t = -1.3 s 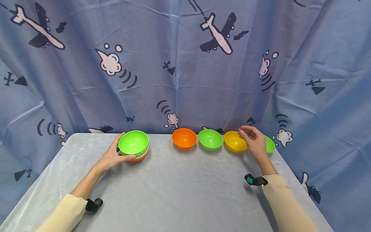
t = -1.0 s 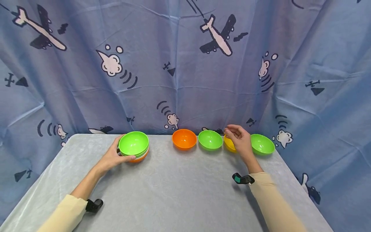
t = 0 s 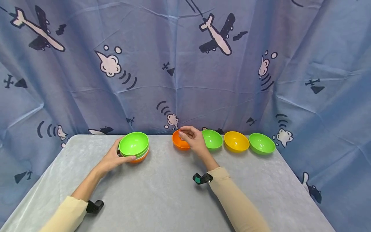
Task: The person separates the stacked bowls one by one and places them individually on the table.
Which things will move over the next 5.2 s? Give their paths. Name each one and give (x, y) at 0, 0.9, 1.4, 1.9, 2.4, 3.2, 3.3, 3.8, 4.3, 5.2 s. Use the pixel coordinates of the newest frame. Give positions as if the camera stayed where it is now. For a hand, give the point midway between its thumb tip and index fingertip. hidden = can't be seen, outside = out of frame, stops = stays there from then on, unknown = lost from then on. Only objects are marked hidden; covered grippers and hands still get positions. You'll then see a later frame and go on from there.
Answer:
green plastic bowl: (134, 144) (134, 144) (134, 144) (134, 143) (134, 143) (149, 135) (153, 135) (169, 145) (182, 150) (187, 164)
right hand: (187, 132) (157, 142) (148, 142) (145, 142) (144, 142) (161, 134) (165, 134) (180, 142) (193, 149) (199, 162)

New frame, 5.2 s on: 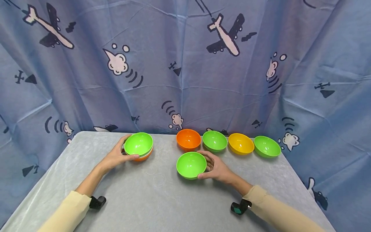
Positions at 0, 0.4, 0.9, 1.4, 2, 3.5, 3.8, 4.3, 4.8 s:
right hand: (204, 163) (203, 162) (203, 162) (211, 156) (211, 146) (152, 142) (151, 143) stops

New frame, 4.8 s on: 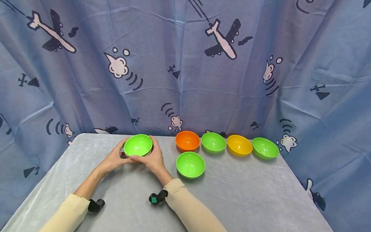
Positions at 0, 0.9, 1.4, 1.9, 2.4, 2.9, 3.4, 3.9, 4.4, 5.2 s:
green plastic bowl: (139, 146) (138, 138) (138, 138) (146, 140) (166, 139) (191, 137) (214, 139) (220, 150) (222, 160) (220, 165)
right hand: (148, 145) (149, 136) (149, 136) (158, 137) (177, 138) (202, 136) (224, 139) (230, 150) (233, 159) (231, 164)

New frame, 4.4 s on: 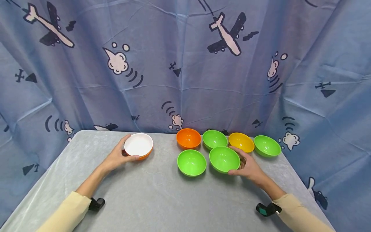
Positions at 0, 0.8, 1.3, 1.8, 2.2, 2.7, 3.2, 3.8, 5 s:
right hand: (235, 158) (233, 162) (243, 138) (213, 131) (191, 135) (166, 143) (155, 145) (153, 146) (148, 139)

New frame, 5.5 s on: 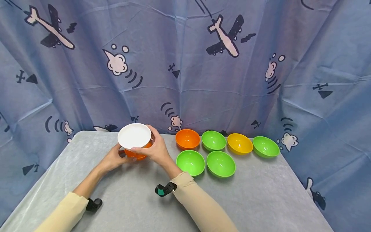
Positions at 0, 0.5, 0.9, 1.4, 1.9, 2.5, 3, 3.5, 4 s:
white plastic bowl: (134, 137) (145, 136) (166, 137) (198, 137) (224, 140) (242, 148) (255, 160) (253, 166) (250, 168)
right hand: (146, 136) (157, 137) (178, 137) (209, 138) (235, 141) (252, 148) (265, 160) (262, 165) (260, 167)

